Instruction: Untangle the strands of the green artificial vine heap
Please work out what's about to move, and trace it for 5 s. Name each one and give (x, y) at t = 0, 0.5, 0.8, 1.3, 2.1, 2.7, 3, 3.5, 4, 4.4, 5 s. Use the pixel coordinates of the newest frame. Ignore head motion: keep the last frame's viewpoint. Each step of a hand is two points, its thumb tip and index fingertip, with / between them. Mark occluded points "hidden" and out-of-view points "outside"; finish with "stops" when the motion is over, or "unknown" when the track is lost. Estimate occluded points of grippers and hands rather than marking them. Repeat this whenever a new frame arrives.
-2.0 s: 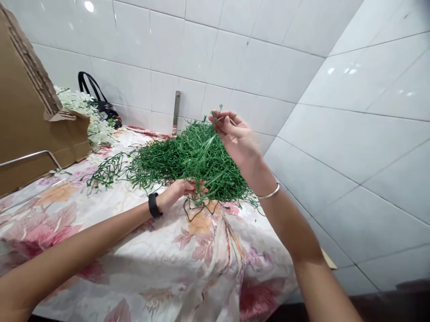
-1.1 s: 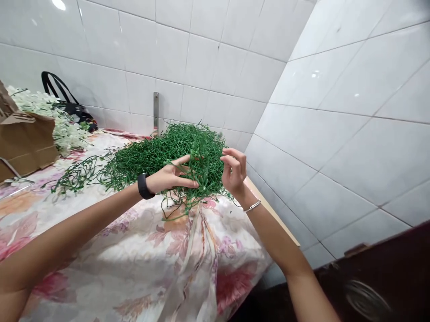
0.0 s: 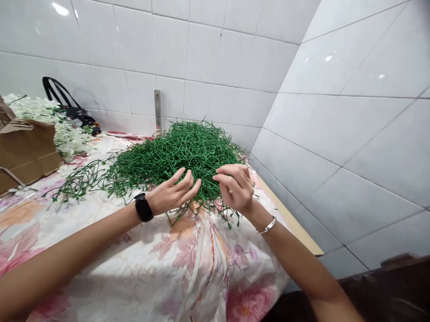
green artificial vine sprig: (214, 195) (182, 169) (189, 155) (241, 165) (157, 188) (143, 210) (139, 214) (135, 214) (138, 216) (163, 151) (126, 172)
left hand: (187, 189)/(200, 181) (168, 161)/(175, 150) (161, 147)/(160, 146) (153, 134)/(160, 134) (172, 169)/(174, 170) (190, 186)/(192, 182) (186, 178)/(184, 181) (178, 169)/(177, 171) (182, 193)/(187, 186) (154, 151)/(167, 157) (193, 174)/(186, 160)
right hand: (222, 177)/(214, 179) (206, 171)/(206, 168) (231, 153)/(230, 156) (242, 152)/(244, 151) (207, 178)/(205, 172) (203, 186)/(201, 180) (204, 183)/(201, 178) (214, 175)/(212, 172) (202, 185)/(203, 185) (205, 167)/(206, 169) (197, 178)/(198, 179)

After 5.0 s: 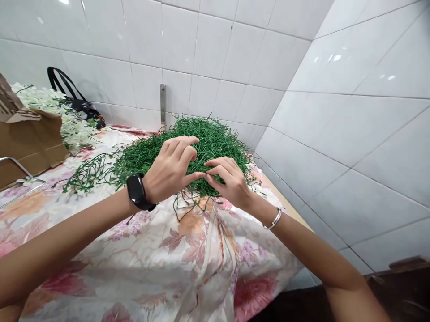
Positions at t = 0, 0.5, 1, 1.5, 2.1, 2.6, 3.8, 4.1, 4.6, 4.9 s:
green artificial vine sprig: (138, 167) (153, 185) (154, 190) (155, 191) (155, 195) (159, 197) (150, 190) (150, 190) (155, 192) (155, 192)
left hand: (206, 171)/(198, 157) (203, 189)/(202, 187) (200, 195)/(201, 193) (201, 194)/(205, 192) (202, 196)/(197, 201) (203, 198)/(201, 207) (195, 183)/(196, 177) (199, 190)/(200, 182) (204, 202)/(205, 191) (202, 196)/(202, 191)
right hand: (207, 175)/(209, 176) (209, 188)/(209, 188) (208, 197)/(208, 195) (209, 196)/(204, 187) (211, 187)/(209, 180) (212, 185)/(215, 181) (219, 180)/(210, 176) (203, 198)/(201, 193) (205, 197)/(205, 194) (209, 197)/(210, 196)

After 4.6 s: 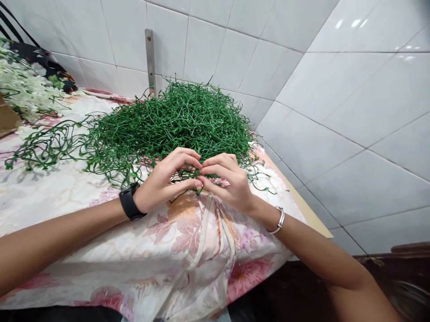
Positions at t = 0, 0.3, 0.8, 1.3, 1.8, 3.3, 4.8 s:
left hand: (201, 184)/(203, 170) (198, 176)/(199, 170) (195, 177)/(197, 174) (196, 176)/(196, 176) (199, 177)/(201, 181) (198, 177)/(194, 171) (194, 177)/(188, 175)
right hand: (202, 177)/(202, 174) (207, 177)/(209, 176) (204, 175)/(197, 163) (205, 175)/(197, 161) (217, 158)/(212, 139) (211, 179)/(208, 180) (209, 177)/(203, 177)

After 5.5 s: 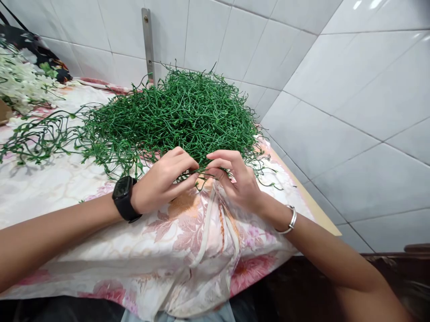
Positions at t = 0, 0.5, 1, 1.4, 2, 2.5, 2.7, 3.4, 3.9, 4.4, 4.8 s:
green artificial vine sprig: (133, 163) (135, 162) (137, 166) (136, 171) (137, 173) (137, 166) (135, 166) (133, 164) (128, 158) stops
left hand: (198, 174)/(199, 175) (199, 174)/(200, 172) (201, 176)/(200, 176) (203, 174)/(201, 176) (202, 174)/(202, 178) (202, 170)/(197, 169) (199, 167)/(197, 163) (202, 171)/(198, 164) (204, 178)/(199, 174) (190, 168)/(199, 168) (199, 168)/(199, 165)
right hand: (215, 171)/(212, 157) (210, 174)/(204, 158) (219, 160)/(218, 147) (221, 154)/(229, 149) (234, 141)/(246, 139) (223, 150)/(217, 145) (215, 159)/(210, 154) (209, 171)/(212, 172) (209, 180)/(214, 182) (207, 172)/(208, 170) (209, 166)/(207, 157)

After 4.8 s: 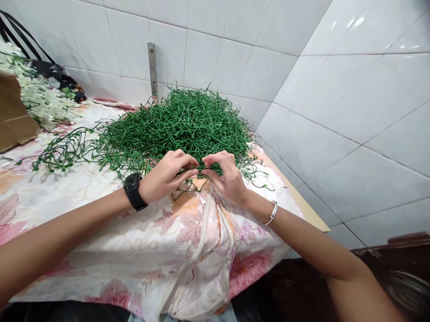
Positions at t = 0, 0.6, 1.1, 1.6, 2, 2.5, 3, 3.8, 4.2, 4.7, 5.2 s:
green artificial vine sprig: (139, 165) (142, 167) (144, 175) (140, 176) (141, 174) (142, 175) (145, 175) (142, 169) (145, 169) (143, 169) (141, 165)
left hand: (197, 171)/(198, 169) (197, 176)/(195, 181) (198, 174)/(194, 185) (197, 172)/(192, 185) (197, 175)/(193, 187) (192, 171)/(190, 184) (195, 165)/(194, 175) (186, 150)/(198, 147) (195, 160)/(203, 150) (202, 177)/(206, 159) (200, 176)/(200, 151)
right hand: (205, 170)/(204, 162) (214, 170)/(208, 163) (216, 161)/(219, 159) (215, 154)/(220, 154) (217, 154)/(230, 149) (248, 141)/(263, 137) (229, 143)/(232, 142) (223, 154)/(220, 152) (204, 171)/(198, 170) (203, 174)/(196, 164) (217, 162)/(212, 161)

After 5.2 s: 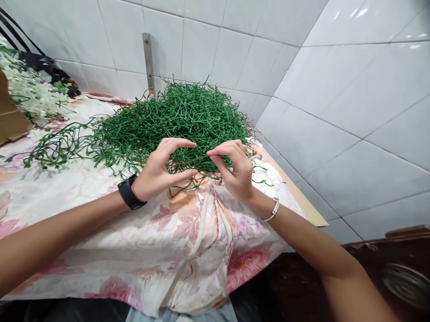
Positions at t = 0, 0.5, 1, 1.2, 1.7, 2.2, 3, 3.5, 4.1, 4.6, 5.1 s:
left hand: (197, 171)/(197, 146) (191, 159)/(190, 158) (190, 164)/(198, 158) (193, 167)/(194, 164) (194, 166)/(193, 165) (196, 172)/(198, 167) (194, 171)/(195, 169) (191, 159)/(189, 162) (195, 163)/(194, 173) (196, 167)/(194, 165) (196, 170)/(200, 162)
right hand: (215, 157)/(210, 156) (208, 159)/(207, 143) (204, 163)/(202, 160) (205, 162)/(203, 161) (201, 166)/(200, 158) (200, 168)/(196, 165) (206, 166)/(198, 166) (218, 160)/(229, 150) (199, 168)/(200, 161) (200, 169)/(195, 163) (204, 164)/(199, 166)

